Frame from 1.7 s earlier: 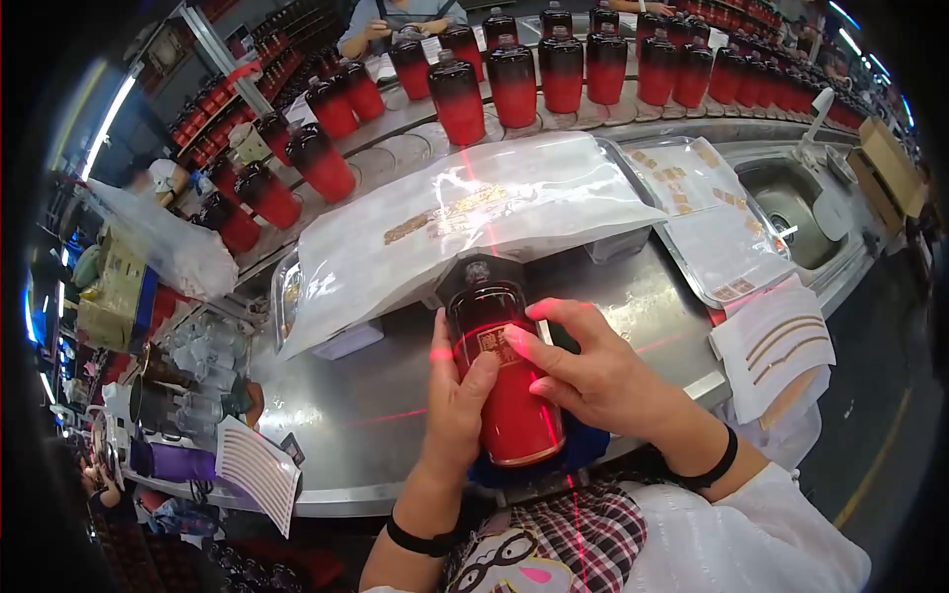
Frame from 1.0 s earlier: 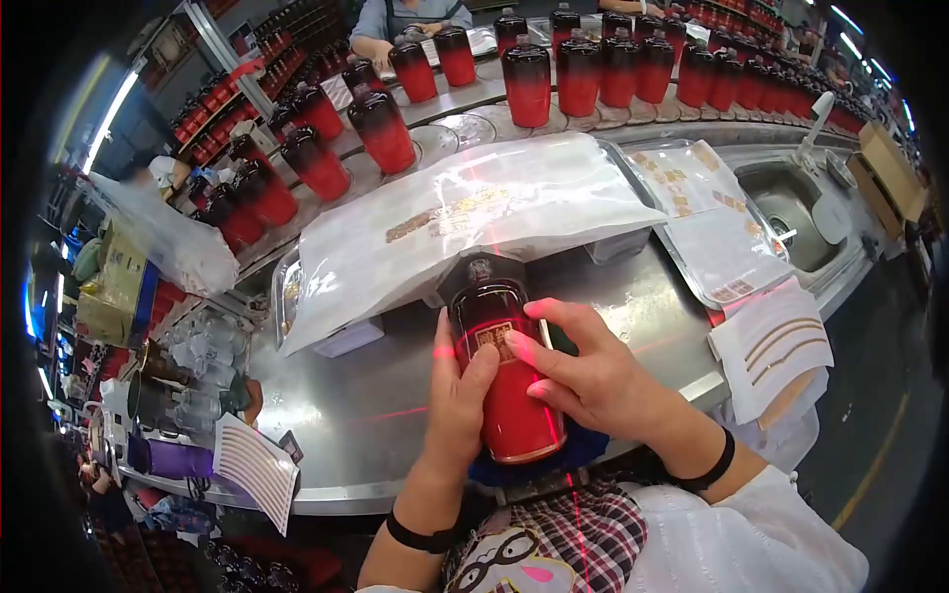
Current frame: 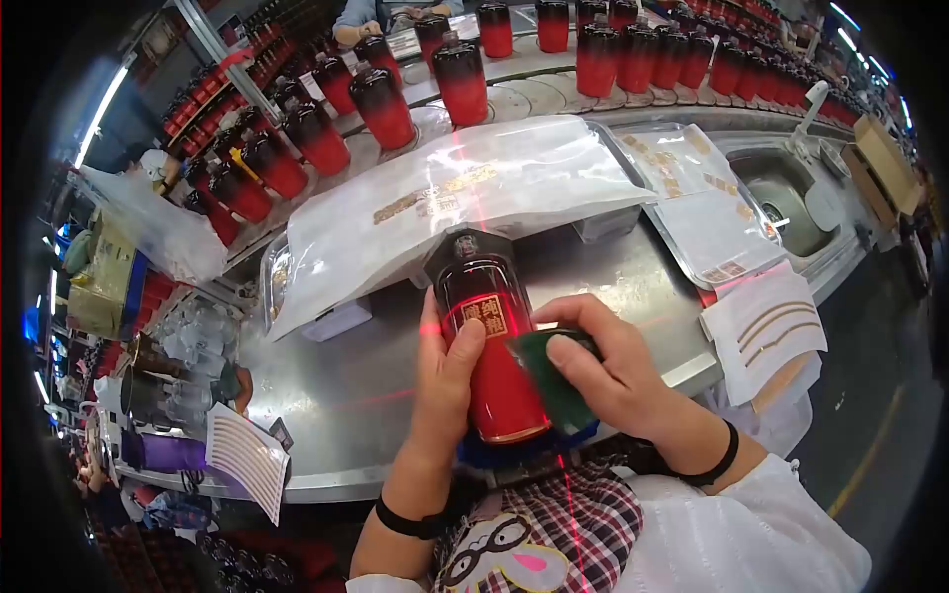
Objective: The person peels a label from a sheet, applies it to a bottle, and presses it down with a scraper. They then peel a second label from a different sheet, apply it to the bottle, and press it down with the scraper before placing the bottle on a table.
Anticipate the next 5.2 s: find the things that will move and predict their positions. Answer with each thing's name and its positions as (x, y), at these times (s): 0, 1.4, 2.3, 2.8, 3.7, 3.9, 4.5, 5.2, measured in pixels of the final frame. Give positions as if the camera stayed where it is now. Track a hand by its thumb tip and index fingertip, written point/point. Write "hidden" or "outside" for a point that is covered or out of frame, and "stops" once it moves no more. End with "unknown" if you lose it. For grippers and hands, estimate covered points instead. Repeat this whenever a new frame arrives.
dark green scraper: (555, 377) (549, 379) hidden hidden hidden (577, 310) (558, 296) hidden
left hand: (478, 318)/(466, 275) (475, 318)/(472, 277) (480, 315)/(459, 271) (451, 308)/(475, 274) (486, 312)/(454, 272) (479, 305)/(451, 271) (470, 304)/(441, 265) (483, 316)/(482, 313)
right hand: (556, 343)/(542, 314) (556, 346)/(543, 322) (531, 360)/(502, 315) (555, 343)/(525, 281) (552, 335)/(528, 286) (568, 289)/(563, 259) (537, 279)/(525, 260) (561, 285)/(532, 259)

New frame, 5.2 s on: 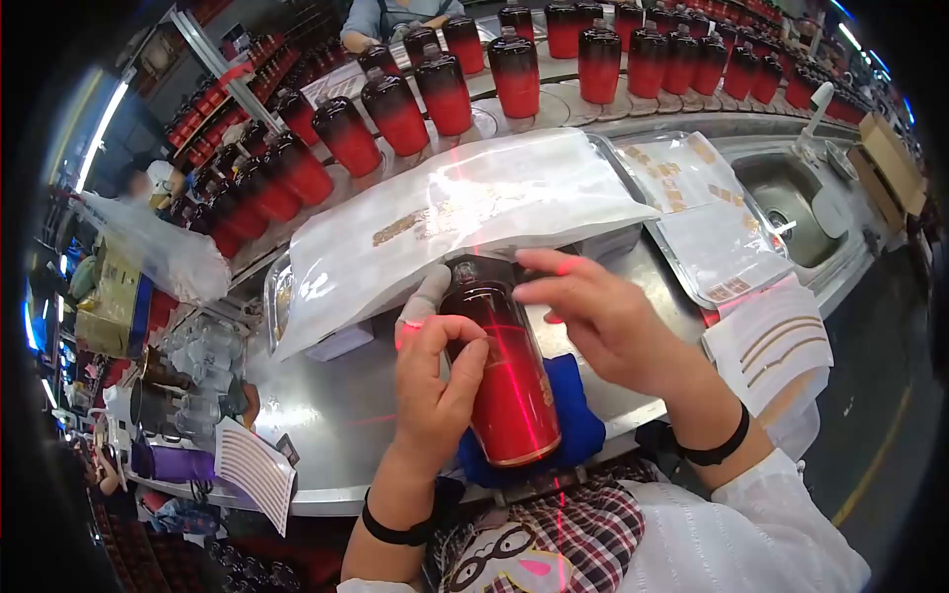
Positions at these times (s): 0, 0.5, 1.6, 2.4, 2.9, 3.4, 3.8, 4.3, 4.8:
dark green scraper: hidden hidden hidden (546, 339) (543, 337) (539, 341) (540, 342) (538, 340) (493, 296)
square gold label: (486, 350) (603, 240) (497, 360) (487, 355) stops
left hand: (479, 348)/(478, 344) (470, 362)/(433, 314) (448, 362)/(435, 320) (477, 352)/(436, 309) (472, 348)/(439, 307) (452, 353)/(433, 310) (470, 350)/(436, 307) stops
right hand: (556, 318)/(526, 294) (631, 224)/(638, 220) (522, 352)/(529, 343) (517, 389)/(503, 339) (512, 387)/(498, 335) (511, 394)/(494, 341) (508, 396)/(494, 341) (509, 394)/(495, 339) (501, 316)/(485, 280)

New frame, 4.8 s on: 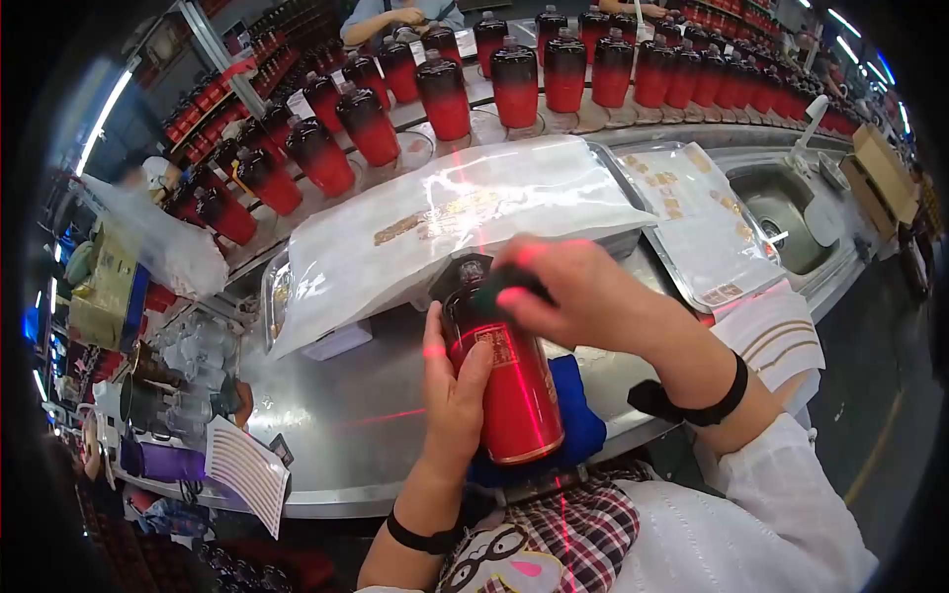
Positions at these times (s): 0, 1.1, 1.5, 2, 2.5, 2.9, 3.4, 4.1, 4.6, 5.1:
red and black bottle: (500, 365) (498, 365) (499, 365) (500, 366) (505, 361) (505, 363) (502, 368) (495, 366) (430, 377) outside
dark green scraper: (507, 292) (525, 385) (530, 277) (549, 341) (554, 343) (577, 340) (507, 327) (563, 228) hidden hidden
left hand: (483, 345)/(445, 306) (449, 335)/(453, 300) (446, 358)/(436, 322) (479, 330)/(448, 298) (514, 394)/(504, 334) (518, 413)/(519, 363) (483, 417)/(469, 362) (437, 276)/(482, 281) (420, 359)/(412, 343) outside
right hand: (515, 312)/(501, 276) (518, 380)/(504, 356) (511, 314)/(505, 293) (540, 326)/(541, 313) (548, 326)/(550, 311) (571, 323)/(572, 313) (503, 324)/(499, 301) (566, 239)/(553, 209) (508, 42)/(526, 37) (384, 390)/(371, 349)

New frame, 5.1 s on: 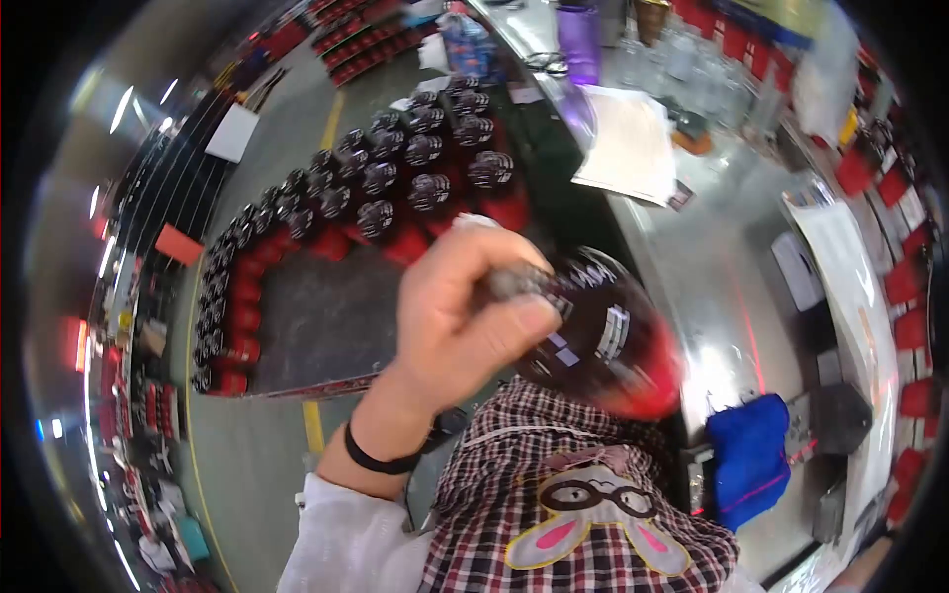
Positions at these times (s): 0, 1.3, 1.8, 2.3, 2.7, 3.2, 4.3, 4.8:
red and black bottle: (596, 334) (237, 381) hidden hidden hidden hidden hidden hidden
red and black bottle: hidden hidden hidden (804, 414) (802, 414) (808, 420) (818, 417) (843, 423)
left hand: (552, 311)/(539, 274) (217, 368)/(211, 380) (654, 247)/(677, 196) (845, 410)/(834, 420) (837, 407)/(829, 397) (828, 413)/(833, 364) (814, 418)/(824, 362) (855, 446)/(861, 431)

